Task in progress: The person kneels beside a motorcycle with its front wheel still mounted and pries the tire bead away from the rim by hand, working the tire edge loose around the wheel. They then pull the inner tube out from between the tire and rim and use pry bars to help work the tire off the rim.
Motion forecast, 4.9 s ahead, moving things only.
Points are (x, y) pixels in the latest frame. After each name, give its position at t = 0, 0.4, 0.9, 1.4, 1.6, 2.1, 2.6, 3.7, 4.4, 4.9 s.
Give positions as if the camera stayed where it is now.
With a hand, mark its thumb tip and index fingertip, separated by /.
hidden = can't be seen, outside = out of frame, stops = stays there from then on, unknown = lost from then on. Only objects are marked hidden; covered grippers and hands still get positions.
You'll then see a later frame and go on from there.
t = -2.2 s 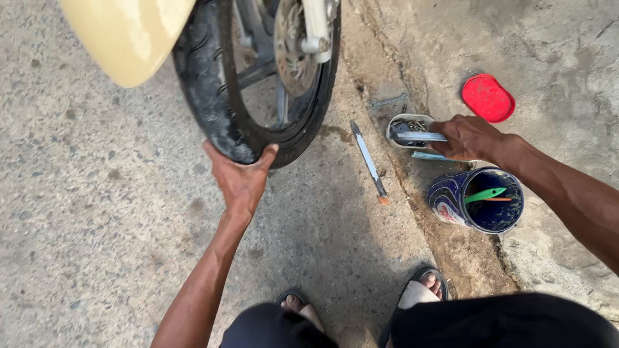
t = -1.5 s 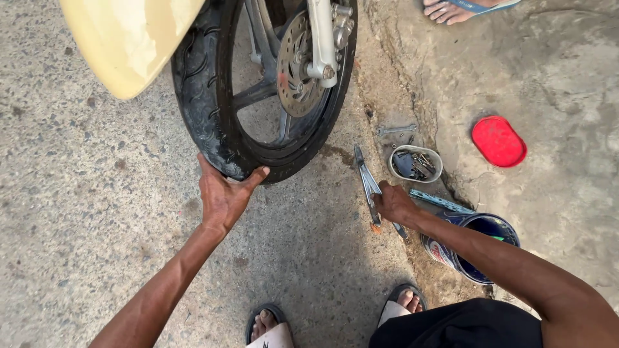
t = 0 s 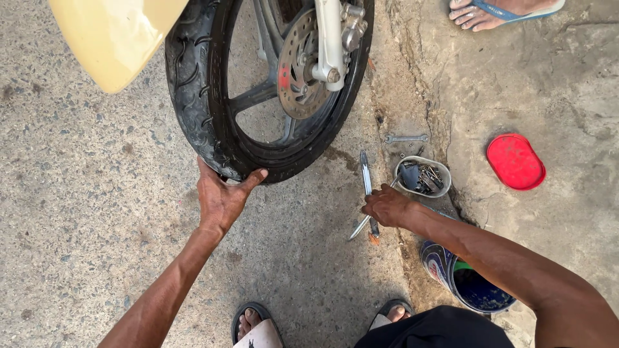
metal tire lever: (373, 210) (359, 207) stops
motorcycle front wheel with black tire: (271, 70) (277, 73) (274, 80) (276, 83) (276, 80) (270, 84) stops
left hand: (268, 173)/(215, 144) (301, 204)/(269, 187) (263, 183)/(270, 159) (287, 184)/(287, 161) (295, 181)/(291, 162) (295, 184)/(295, 173) (295, 182)/(297, 171) (271, 178)/(271, 162) (283, 178)/(281, 174) (285, 177)/(284, 170)
right hand: (374, 212)/(365, 209) (339, 142)/(327, 112) (337, 146)/(339, 127) (321, 163)/(323, 147) (323, 166)/(326, 149) (324, 179)/(329, 151) (325, 176)/(334, 161) (327, 169)/(329, 137) (308, 186)/(304, 154) (308, 187)/(307, 157)

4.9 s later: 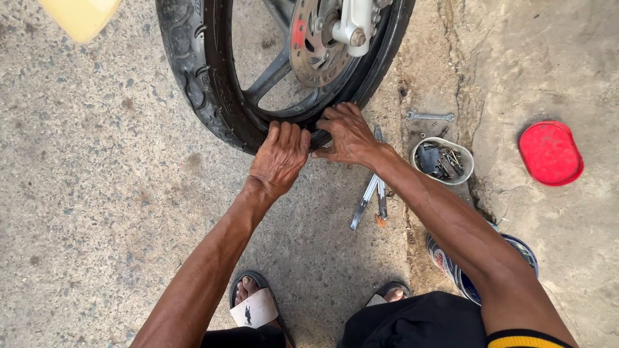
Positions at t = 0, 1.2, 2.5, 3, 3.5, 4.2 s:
motorcycle front wheel with black tire: (284, 43) (298, 44) (300, 29) (294, 24) stops
black rubber inner tube: hidden (324, 122) (323, 107) (372, 117) (391, 79) (401, 73)
left hand: (293, 148)/(293, 141) (305, 151)/(307, 144) (275, 153)/(271, 131) (282, 149)/(276, 130) (310, 145)/(310, 127) (257, 151)/(269, 123)
right hand: (317, 161)/(319, 128) (328, 126)/(337, 123) (345, 90)/(356, 102) (361, 144)/(361, 136) (333, 128)/(318, 102) (346, 123)/(323, 101)

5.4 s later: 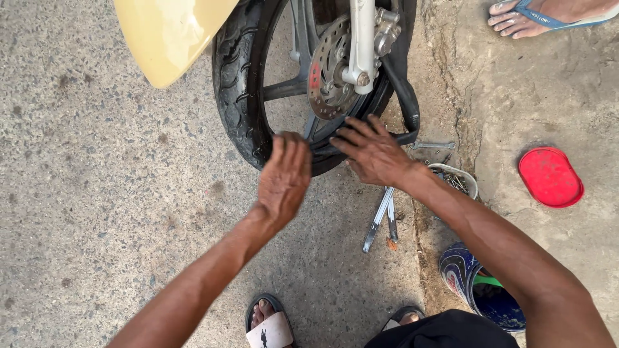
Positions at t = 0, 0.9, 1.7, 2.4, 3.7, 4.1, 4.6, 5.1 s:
motorcycle front wheel with black tire: (309, 68) (310, 66) (311, 77) (313, 78) (306, 80) (309, 79) (315, 76) (318, 72)
black rubber inner tube: (410, 118) (406, 105) (432, 87) (438, 79) (411, 103) (451, 70) (388, 120) (351, 108)
left hand: (295, 177)/(299, 144) (294, 174)/(291, 157) (318, 179)/(321, 168) (332, 182)/(336, 160) (317, 182)/(321, 172) (320, 181)/(323, 171) (326, 182)/(327, 167) (317, 181)/(320, 162)
right hand: (355, 165)/(335, 140) (416, 59)/(414, 59) (369, 134)/(360, 129) (357, 150)/(337, 130) (423, 105)/(413, 99) (482, 64)/(486, 72) (346, 154)/(328, 132) (398, 101)/(380, 99)

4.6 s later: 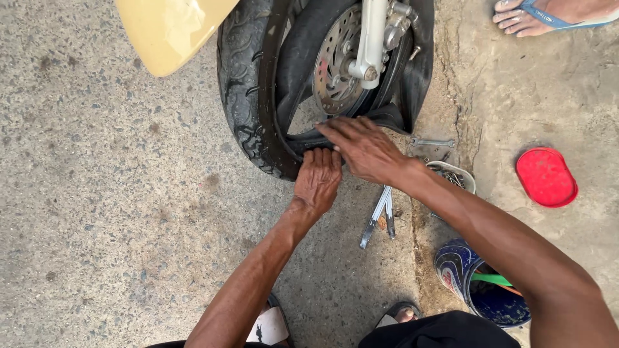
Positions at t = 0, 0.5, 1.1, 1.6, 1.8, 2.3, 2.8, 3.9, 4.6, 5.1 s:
motorcycle front wheel with black tire: (315, 68) (319, 63) (317, 70) (324, 88) (322, 89) (321, 96) (334, 98) (328, 98) stops
black rubber inner tube: (389, 116) (352, 103) (452, 58) (383, 89) stops
left hand: (324, 177)/(326, 162) (315, 176)/(319, 157) (319, 177)/(321, 160) (330, 185)/(331, 168) (331, 182)/(326, 171) (331, 190)/(326, 184) (351, 193)/(330, 172) (332, 188)/(323, 185) (326, 189)/(318, 186) (334, 194)/(322, 192)
right hand: (345, 149)/(328, 127) (400, 96)/(382, 94) (531, 31)/(543, 14) (357, 171)/(353, 155) (355, 171)/(352, 158) (337, 188)/(338, 172) (354, 175)/(356, 162) (347, 181)/(348, 168) (362, 175)/(366, 151) (340, 183)/(341, 175)

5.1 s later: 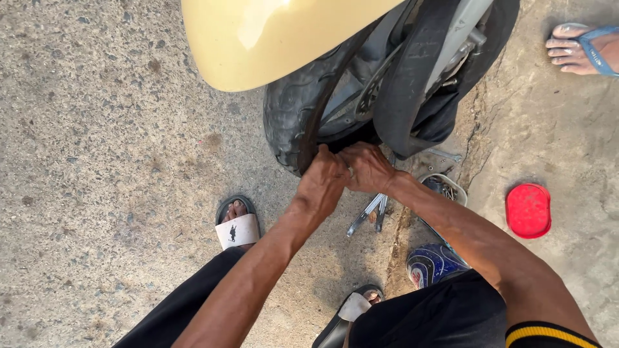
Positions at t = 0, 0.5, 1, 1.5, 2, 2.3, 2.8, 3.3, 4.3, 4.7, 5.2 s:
left hand: (334, 182)/(323, 178) (329, 179)/(320, 172) (335, 182)/(325, 169) (328, 179)/(320, 172) (325, 178)/(323, 160) (328, 182)/(323, 168) (327, 176)/(316, 171) (330, 180)/(325, 164) (329, 179)/(320, 161) (322, 175)/(312, 172) (322, 180)/(310, 167)
right hand: (342, 171)/(344, 163) (363, 166)/(367, 138) (353, 167)/(354, 154) (350, 176)/(352, 155) (360, 164)/(366, 145) (345, 173)/(346, 158) (365, 161)/(368, 140) (342, 172)/(344, 163) (351, 168)/(361, 157) (334, 181)/(344, 163) (361, 161)/(371, 140)

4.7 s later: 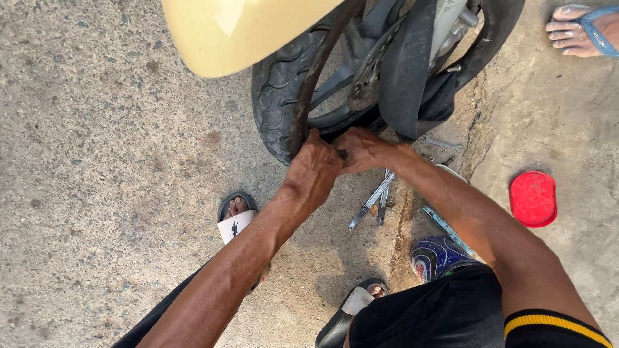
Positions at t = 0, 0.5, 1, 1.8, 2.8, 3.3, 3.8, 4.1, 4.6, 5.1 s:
motorcycle front wheel with black tire: (346, 70) (349, 69) (349, 65) (349, 64) (350, 72) (355, 80) (355, 79) (363, 95) (350, 91) (351, 89)
left hand: (321, 169)/(311, 166) (321, 173)/(309, 161) (322, 167)/(313, 161) (318, 165)/(308, 158) (284, 137)/(291, 123) (202, 170)/(237, 153) (282, 139)/(297, 122) (269, 154)/(303, 137) (255, 151)/(279, 134) (288, 145)/(305, 128)
right hand: (335, 175)/(344, 157) (362, 154)/(371, 134) (340, 172)/(351, 152) (346, 169)/(350, 145) (299, 147)/(296, 131) (312, 181)/(324, 146) (309, 174)/(316, 137) (357, 172)/(362, 136) (317, 148)/(310, 123) (349, 166)/(351, 140)

